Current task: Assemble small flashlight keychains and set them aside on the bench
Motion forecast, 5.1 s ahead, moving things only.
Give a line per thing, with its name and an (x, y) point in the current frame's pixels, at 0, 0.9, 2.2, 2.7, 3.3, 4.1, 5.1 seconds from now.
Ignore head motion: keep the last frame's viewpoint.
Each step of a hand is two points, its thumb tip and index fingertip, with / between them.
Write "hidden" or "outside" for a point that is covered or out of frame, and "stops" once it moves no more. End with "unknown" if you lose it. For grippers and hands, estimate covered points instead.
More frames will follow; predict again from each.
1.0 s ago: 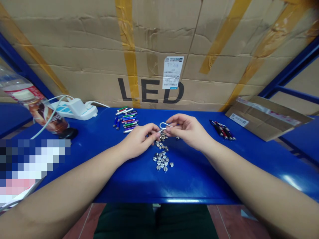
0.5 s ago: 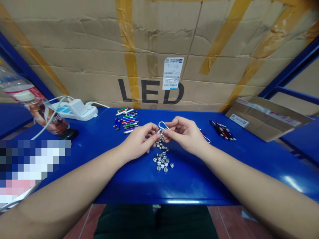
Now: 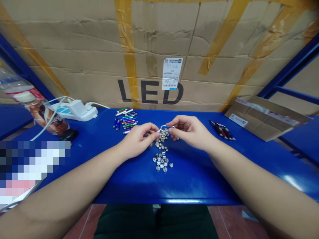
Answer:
silver carabiner clip: (165, 127) (213, 122) hidden (212, 122) stops
silver mini flashlight: (158, 132) (219, 128) hidden (213, 129) stops
silver mini flashlight: hidden hidden (140, 134) (145, 136) (151, 137) (152, 139) (153, 140)
silver button battery: hidden hidden hidden hidden (167, 137) (165, 135) (158, 139)
left hand: (161, 134)/(160, 135) (156, 137)/(158, 136) (139, 136)/(139, 135) (144, 138)/(148, 132) (149, 140)/(155, 138) (150, 141)/(156, 139) (155, 142)/(156, 138)
right hand: (166, 132)/(167, 128) (211, 121)/(213, 115) (189, 126)/(189, 126) (173, 137)/(170, 137) (172, 144)/(171, 145) (165, 139)/(165, 135) (159, 140)/(159, 141)

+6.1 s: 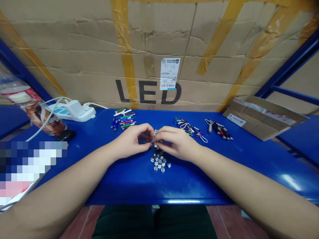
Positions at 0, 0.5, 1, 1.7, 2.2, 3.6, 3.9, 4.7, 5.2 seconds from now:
left hand: (151, 143)/(153, 138) (148, 142)/(153, 139) (147, 141)/(152, 139) (148, 144)/(152, 142) (149, 144)/(153, 143) (148, 144)/(152, 142) (149, 145)/(153, 142) (149, 147)/(147, 143) (148, 147)/(151, 143)
right hand: (157, 143)/(154, 145) (171, 132)/(169, 132) (168, 142)/(165, 143) (186, 209)/(181, 201) (185, 186)/(183, 192) (170, 135)/(166, 133) (166, 135)/(165, 135) (157, 145)/(158, 148) (174, 148)/(169, 144)

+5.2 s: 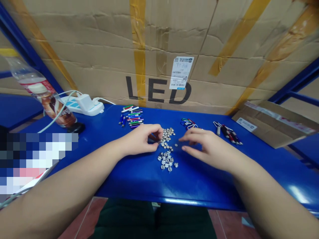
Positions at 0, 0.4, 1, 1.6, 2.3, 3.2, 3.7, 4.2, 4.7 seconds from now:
silver button battery: (176, 145) (176, 145) (177, 145) (193, 201) (170, 147) (166, 140) (166, 141) (161, 141) (164, 137)
left hand: (156, 144)/(160, 141) (156, 144)/(161, 139) (155, 142)/(159, 138) (155, 143)/(160, 139) (155, 145)/(161, 141) (160, 149)/(164, 140) (161, 149)/(164, 139) (159, 146)/(163, 140) (162, 145)/(166, 139)
right hand: (183, 148)/(177, 143) (188, 169)/(178, 159) (181, 159)/(175, 146) (200, 201)/(196, 210) (173, 148)/(170, 150) (171, 142)/(165, 144) (173, 145)/(166, 144) (187, 141)/(183, 139) (186, 135)/(185, 136)

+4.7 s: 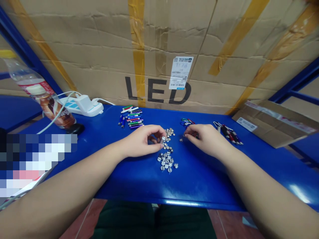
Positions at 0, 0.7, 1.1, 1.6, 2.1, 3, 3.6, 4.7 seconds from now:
small silver end cap: (184, 136) (172, 140) (172, 139) (173, 142) (171, 142) (170, 144) (166, 133) (166, 131)
left hand: (162, 146)/(166, 140) (166, 145)/(173, 143) (168, 145)/(169, 147) (169, 147)/(167, 147) (169, 147)/(167, 147) (169, 147)/(166, 148) (165, 139)/(171, 131) (165, 139)/(169, 131)
right hand: (186, 135)/(185, 137) (173, 140)/(172, 141) (174, 141)/(172, 142) (170, 140)/(176, 146) (171, 138)/(178, 153) (169, 143)/(178, 152) (195, 130)/(192, 132) (203, 134)/(202, 134)

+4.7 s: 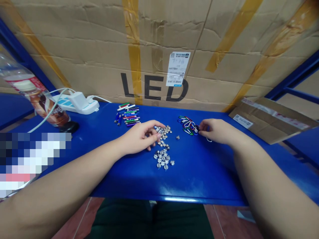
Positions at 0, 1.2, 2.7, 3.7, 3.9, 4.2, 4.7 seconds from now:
red carabiner clip: hidden (188, 125) (172, 137) stops
right hand: (200, 131)/(199, 131) (183, 124)/(187, 124) (176, 135)/(176, 134) stops

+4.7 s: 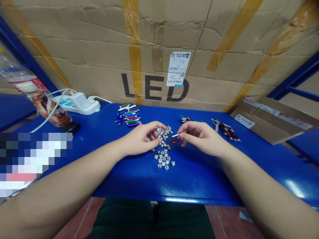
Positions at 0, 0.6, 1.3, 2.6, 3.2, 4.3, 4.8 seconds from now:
silver mini flashlight: (161, 134) (157, 131) (157, 131) (128, 113) (118, 112) (148, 121) (149, 126)
small silver end cap: (164, 131) (159, 127) (159, 128) (129, 107) (118, 109) (151, 117) (151, 123)
red carabiner clip: (175, 139) (176, 138) (177, 137) (181, 136) (182, 135) (178, 140) (178, 140)
left hand: (162, 141)/(167, 129) (158, 137)/(162, 128) (159, 139)/(164, 129) (129, 111)/(132, 109) (121, 118)/(120, 108) (147, 125)/(152, 116) (149, 132)/(155, 122)
right hand: (177, 136)/(178, 135) (178, 137)/(180, 136) (179, 135)/(181, 136) (185, 134)/(184, 134) (185, 133)/(184, 134) (198, 127)/(193, 126) (194, 124)/(195, 125)

